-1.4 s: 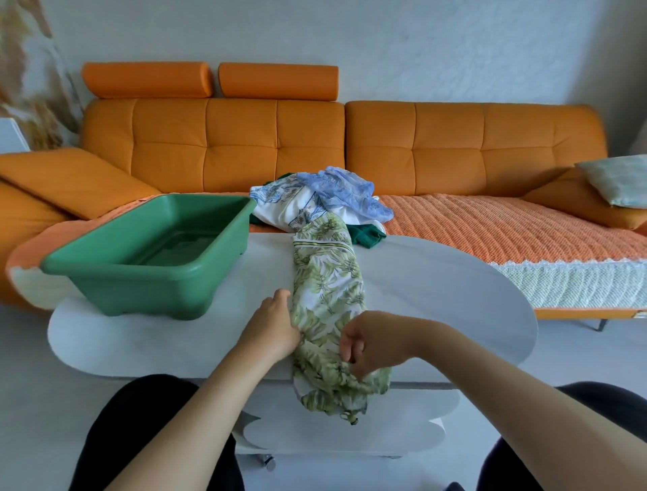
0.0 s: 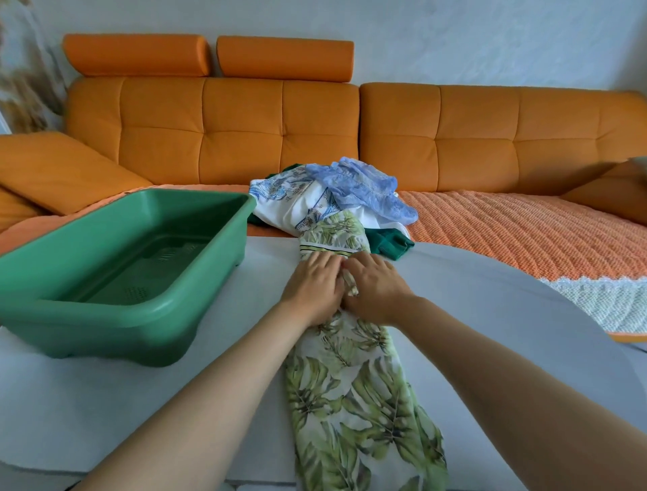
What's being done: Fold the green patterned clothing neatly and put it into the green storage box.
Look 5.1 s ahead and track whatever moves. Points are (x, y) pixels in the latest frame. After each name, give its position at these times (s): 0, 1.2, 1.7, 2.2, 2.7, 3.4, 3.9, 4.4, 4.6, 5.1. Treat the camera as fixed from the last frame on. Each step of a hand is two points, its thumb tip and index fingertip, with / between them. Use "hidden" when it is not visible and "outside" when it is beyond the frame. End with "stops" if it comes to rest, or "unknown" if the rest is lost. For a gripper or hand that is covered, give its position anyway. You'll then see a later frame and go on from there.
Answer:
green leaf-patterned garment: (346, 329) (346, 348) (346, 364) (346, 316) (344, 306) (338, 297) (340, 299) (347, 309) (347, 310) (345, 295)
left hand: (339, 275)/(342, 260) (373, 418)/(366, 363) outside/(349, 406) (332, 333)/(325, 320) (337, 322)/(348, 301) (334, 338)/(330, 287) (341, 385)/(338, 318) (327, 318)/(330, 329) (314, 311)/(316, 298) (352, 324)/(358, 295)
right hand: (340, 291)/(339, 264) (382, 412)/(362, 350) outside/(352, 417) (383, 334)/(378, 316) (367, 307)/(347, 277) (350, 340)/(337, 302) (353, 390)/(346, 312) (373, 316)/(389, 334) (369, 311)/(380, 319) (351, 325)/(345, 291)

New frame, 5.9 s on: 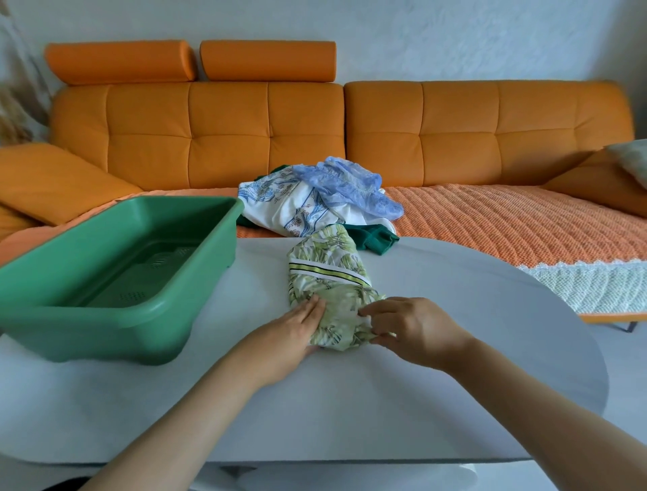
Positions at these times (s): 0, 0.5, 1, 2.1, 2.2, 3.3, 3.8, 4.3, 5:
green leaf-patterned garment: (332, 294) (337, 288) (331, 280) (332, 278) (331, 280) (337, 292) (331, 290) (324, 303) (334, 301)
left hand: (315, 337)/(324, 294) (316, 340)/(335, 291) (371, 344)/(367, 288) (268, 306)/(304, 281) (262, 297)/(294, 272) (330, 291)/(328, 276) (315, 263)/(294, 280) (311, 274)/(297, 263) (330, 293)/(310, 283)
right hand: (374, 343)/(382, 335) (387, 337)/(381, 319) (378, 324)/(363, 274) (384, 299)/(359, 270) (386, 297)/(360, 270) (364, 326)/(333, 319) (376, 326)/(327, 297) (346, 362)/(331, 324) (346, 298)/(353, 285)

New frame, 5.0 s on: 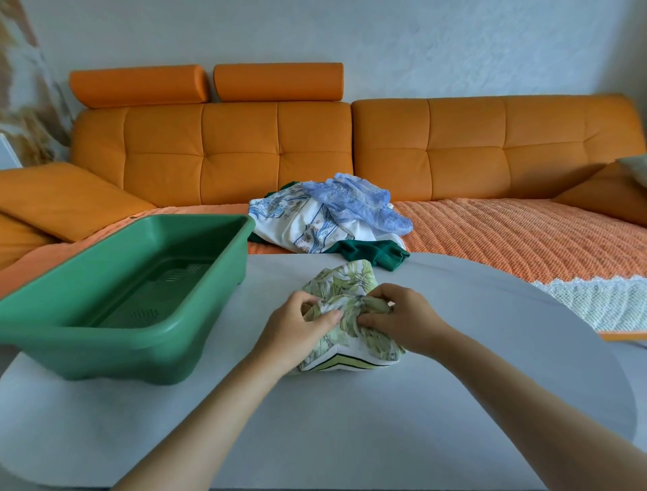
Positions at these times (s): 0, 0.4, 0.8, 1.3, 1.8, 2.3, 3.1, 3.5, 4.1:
green leaf-patterned garment: (346, 320) (342, 306) (343, 315) (346, 317) (341, 316) (342, 319) (336, 316) (234, 228) (159, 299)
left hand: (342, 312)/(321, 302) (346, 325)/(353, 300) (334, 360)/(328, 295) (330, 299)/(305, 310) (338, 311)/(336, 285) (335, 302)/(338, 271) (287, 319)/(328, 286) (166, 232)/(207, 177) (125, 308)/(156, 264)
right hand: (357, 317)/(365, 303) (348, 315)/(336, 293) (361, 361)/(350, 299) (369, 293)/(374, 273) (345, 306)/(344, 282) (342, 322)/(346, 291) (362, 320)/(339, 292) (275, 237)/(244, 201) (174, 276)/(150, 262)

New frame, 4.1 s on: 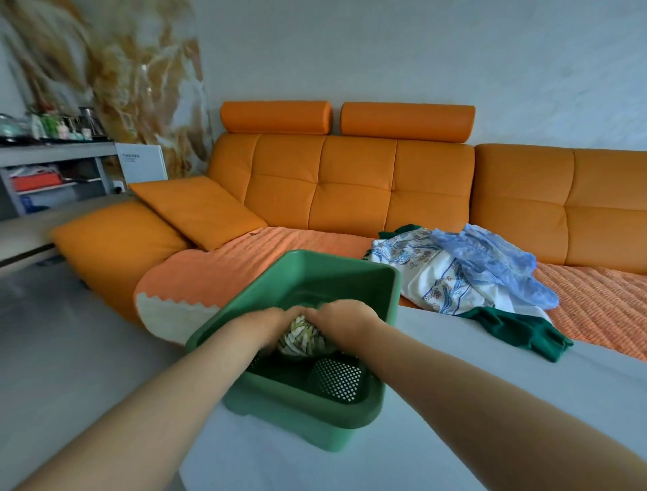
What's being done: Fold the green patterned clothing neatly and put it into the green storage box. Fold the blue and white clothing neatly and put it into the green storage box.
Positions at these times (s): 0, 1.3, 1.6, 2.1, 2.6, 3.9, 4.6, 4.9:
green leaf-patterned garment: (302, 338) (272, 339) (273, 337) (270, 339) hidden (263, 334) stops
blue and white hooded top: (495, 265) (495, 265) (495, 265) (495, 265) (495, 265) (517, 264) (549, 367) (541, 381)
left hand: (281, 346)/(308, 305) (226, 315)/(244, 291) (243, 312)/(249, 283) (253, 311)/(254, 289) (394, 252)/(394, 242) (485, 265)/(494, 255) (502, 437)/(517, 416) (513, 401)/(508, 402)
right hand: (331, 325)/(307, 304) (280, 346)/(289, 340) (275, 367)/(267, 322) (265, 360)/(265, 323) (430, 270)/(415, 264) (526, 277)/(526, 279) (551, 436)/(547, 443) (581, 403)/(595, 339)

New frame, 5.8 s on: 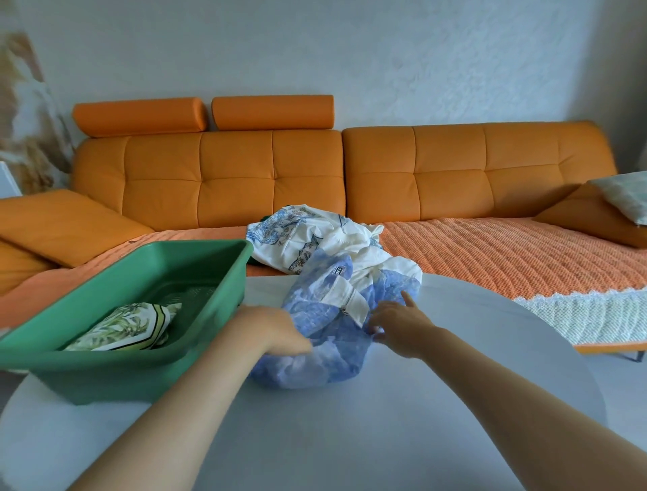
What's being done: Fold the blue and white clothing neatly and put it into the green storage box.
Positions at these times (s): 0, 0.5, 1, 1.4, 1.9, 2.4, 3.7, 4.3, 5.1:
blue and white hooded top: (339, 314) (334, 322) (342, 341) (332, 376) (340, 391) (357, 383) (357, 358) (349, 349) (355, 344)
left hand: (305, 346)/(280, 344) (278, 341)/(276, 333) (314, 341)/(329, 322) (316, 313)/(302, 306) (327, 396)/(329, 333) (323, 325)/(320, 301) (307, 262)/(282, 267) (307, 261)/(308, 261) (298, 305)/(300, 310)
right hand: (375, 335)/(365, 330) (337, 358)/(334, 361) (390, 353)/(371, 339) (355, 323)/(349, 325) (395, 361)/(403, 352) (373, 338)/(357, 320) (375, 281)/(360, 272) (384, 255)/(382, 260) (358, 294)/(348, 293)

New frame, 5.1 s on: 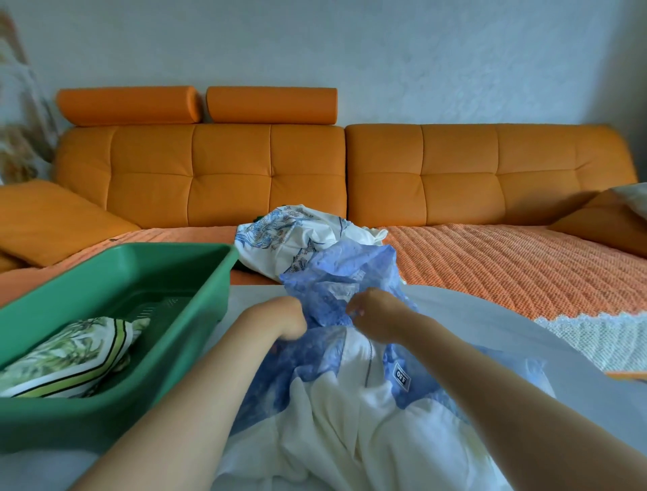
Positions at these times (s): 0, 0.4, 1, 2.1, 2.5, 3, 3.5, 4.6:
blue and white hooded top: (354, 375) (349, 374) (354, 350) (362, 339) (359, 349) (359, 363) (361, 420) (368, 379)
left hand: (288, 326)/(290, 332) (309, 426)/(309, 343) (299, 330)/(315, 305) (278, 320)/(302, 319) (320, 368)/(346, 375) (304, 404)/(329, 391) (340, 406)/(355, 399) (468, 353)/(460, 353)
right hand: (359, 313)/(347, 311) (351, 395)/(346, 330) (348, 326)/(349, 294) (466, 343)/(445, 345) (391, 397)/(368, 387) (416, 363)/(405, 370) (405, 388)/(386, 388) (485, 338)/(507, 355)

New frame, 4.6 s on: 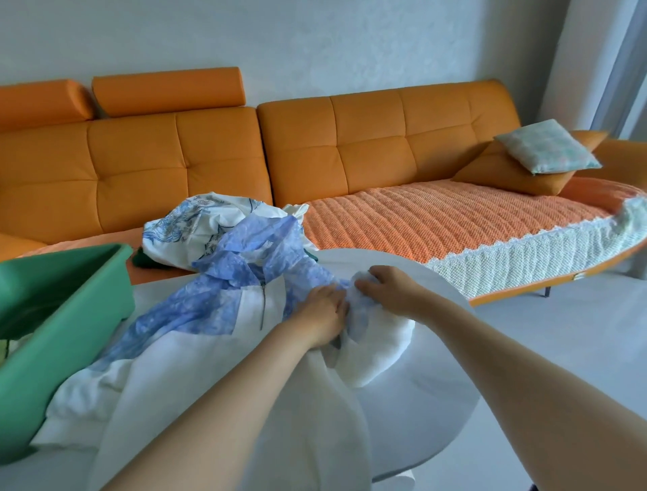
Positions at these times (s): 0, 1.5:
blue and white hooded top: (258, 339) (263, 361)
left hand: (347, 299)/(347, 300) (171, 334)/(176, 322)
right hand: (357, 283)/(373, 293) (213, 334)/(221, 307)

